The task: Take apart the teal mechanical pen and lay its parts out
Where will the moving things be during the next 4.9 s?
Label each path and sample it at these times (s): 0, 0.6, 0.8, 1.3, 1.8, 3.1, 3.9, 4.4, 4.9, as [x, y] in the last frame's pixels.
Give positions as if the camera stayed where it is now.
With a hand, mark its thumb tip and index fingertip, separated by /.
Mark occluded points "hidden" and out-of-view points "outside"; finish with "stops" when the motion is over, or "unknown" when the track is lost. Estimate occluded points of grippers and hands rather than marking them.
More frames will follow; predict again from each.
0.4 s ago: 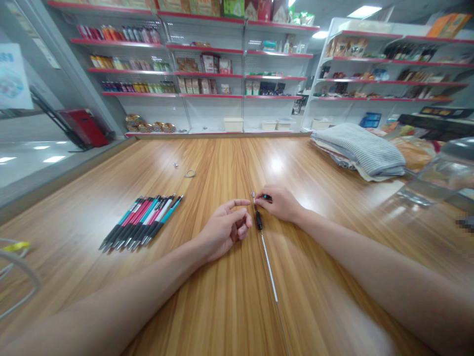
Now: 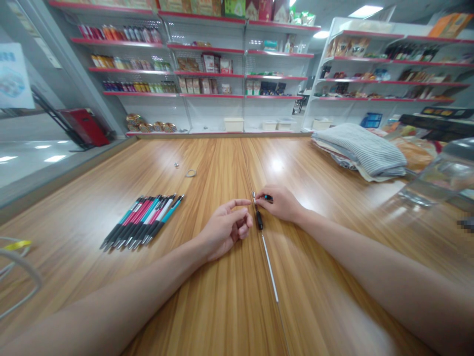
teal pen barrel with black clip: [268, 198] [268, 198] [268, 198] [268, 198] [269, 198] [259, 207] [251, 222] [250, 232] [246, 259]
left hand: [249, 210]/[250, 204] [249, 209]/[250, 204] [249, 209]/[251, 204] [249, 209]/[251, 204] [250, 209]/[251, 203] [258, 217]/[260, 226] [255, 213]/[259, 214] [258, 224]/[257, 210] [250, 234]/[252, 234]
right hand: [258, 201]/[257, 201] [258, 201]/[258, 201] [258, 201]/[258, 201] [258, 201]/[258, 201] [258, 201]/[257, 201] [258, 200]/[254, 190] [255, 203]/[247, 202] [266, 188]/[261, 187] [265, 189]/[260, 187]

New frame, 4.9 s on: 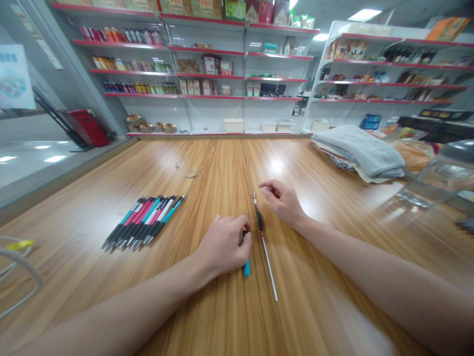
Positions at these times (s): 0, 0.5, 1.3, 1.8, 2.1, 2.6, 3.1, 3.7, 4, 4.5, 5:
teal pen barrel with black clip: [246, 259] [247, 260] [258, 267] [262, 270] stops
left hand: [250, 234]/[251, 234] [247, 237]/[256, 236] [251, 252]/[264, 257] [253, 254]/[267, 259] [250, 249]/[265, 250] [234, 287]/[234, 308] [250, 252]/[265, 257] [251, 251]/[265, 258] [251, 252]/[265, 257] stops

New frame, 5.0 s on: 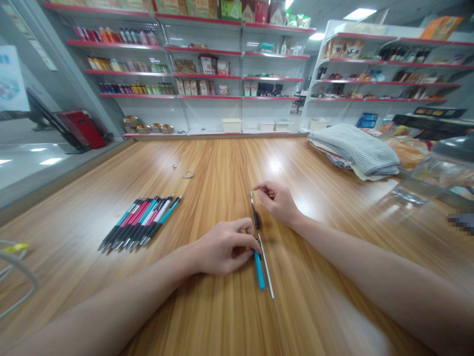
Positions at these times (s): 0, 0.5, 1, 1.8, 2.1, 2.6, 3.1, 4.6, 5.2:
teal pen with black grip: [163, 220] [175, 208] [186, 197] [227, 195] [224, 209] [224, 213] [229, 207] [227, 211] [226, 210]
left hand: [248, 254]/[262, 255] [190, 198]/[189, 193] [200, 193]/[198, 194] [215, 191]/[212, 189] [238, 211]/[238, 208] [234, 213]/[237, 217] [234, 210]/[234, 213] [232, 212]/[227, 213] [232, 211]/[232, 209]
right hand: [260, 193]/[254, 192] [261, 193]/[256, 191] [260, 193]/[256, 192] [256, 198]/[256, 204] [251, 205]/[258, 215] [249, 207]/[258, 218] [251, 201]/[258, 215] [250, 205]/[258, 215] [250, 206]/[258, 216]

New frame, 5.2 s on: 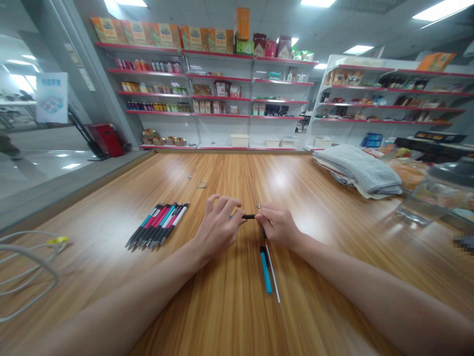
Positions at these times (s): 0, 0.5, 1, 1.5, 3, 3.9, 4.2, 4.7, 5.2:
small silver pen tip: hidden hidden hidden [266, 201] [259, 200] [254, 196] [258, 193] [262, 197] [265, 200]
left hand: [243, 219]/[243, 217] [247, 223]/[244, 218] [245, 223]/[242, 224] [246, 225]/[237, 227] stops
right hand: [258, 215]/[265, 225] [258, 216]/[265, 226] [258, 217]/[264, 226] [269, 203]/[264, 202] [267, 201]/[262, 201] [257, 197]/[253, 194] [263, 196]/[258, 194] [266, 197]/[262, 198] [269, 197]/[266, 199]

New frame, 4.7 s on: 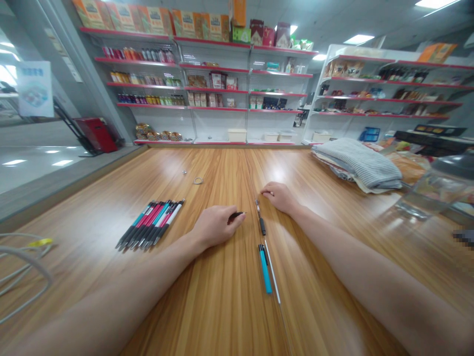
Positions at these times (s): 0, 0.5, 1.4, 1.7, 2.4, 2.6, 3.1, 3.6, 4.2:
teal pen with black grip: [233, 216] [232, 216] [232, 216] [232, 216] [245, 195] stops
small silver pen tip: [261, 193] [264, 196] [253, 203] stops
left hand: [243, 216]/[233, 222] [243, 217]/[233, 223] [244, 217]/[233, 223] [243, 217]/[232, 223] [254, 202]/[252, 198] [256, 205]/[253, 199] [254, 200]/[253, 199] stops

